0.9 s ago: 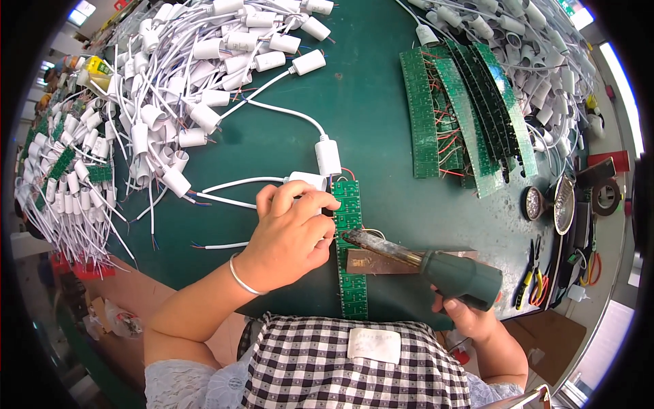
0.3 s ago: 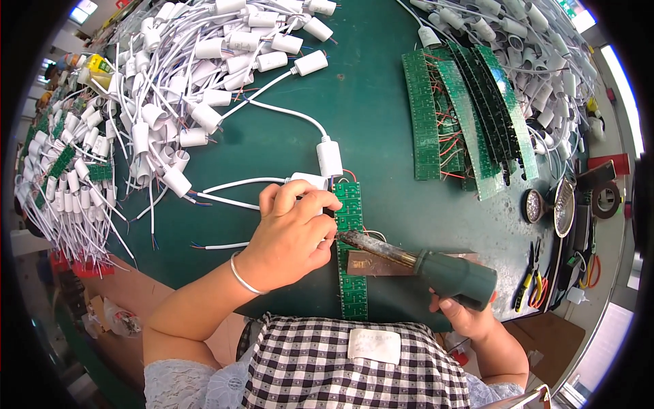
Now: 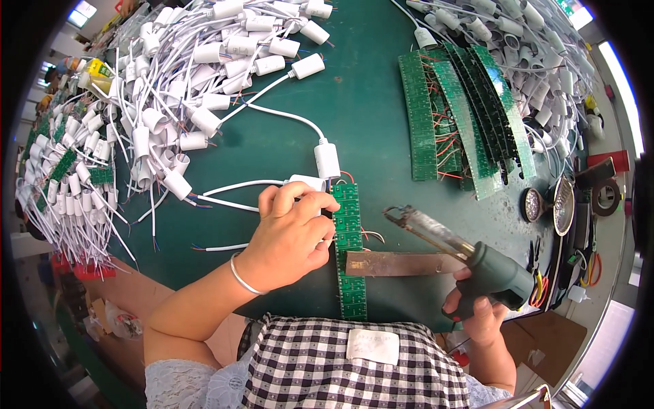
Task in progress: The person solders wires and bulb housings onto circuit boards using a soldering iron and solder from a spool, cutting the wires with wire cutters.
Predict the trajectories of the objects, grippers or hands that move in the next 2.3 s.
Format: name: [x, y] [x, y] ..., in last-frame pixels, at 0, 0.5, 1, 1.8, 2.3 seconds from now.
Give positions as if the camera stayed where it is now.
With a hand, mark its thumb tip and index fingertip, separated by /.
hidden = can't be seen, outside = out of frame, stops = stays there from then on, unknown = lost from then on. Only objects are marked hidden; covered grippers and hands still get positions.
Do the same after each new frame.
green soldering gun: [482, 262] [491, 275] [498, 280] [494, 278] [497, 271]
flat rusty metal strip: [405, 264] [405, 264] [418, 260] [405, 230] [405, 230]
white bulb housing with cable: [241, 246] [239, 248] [269, 243] [305, 235] [329, 216]
left hand: [319, 242]/[321, 240] [317, 239]/[319, 237] [360, 276]/[364, 246] [280, 244]/[284, 229] [243, 186]/[248, 153]
right hand: [478, 302]/[465, 271] [482, 313]/[471, 279] [485, 315]/[479, 281] [481, 314]/[472, 278] [490, 308]/[478, 274]

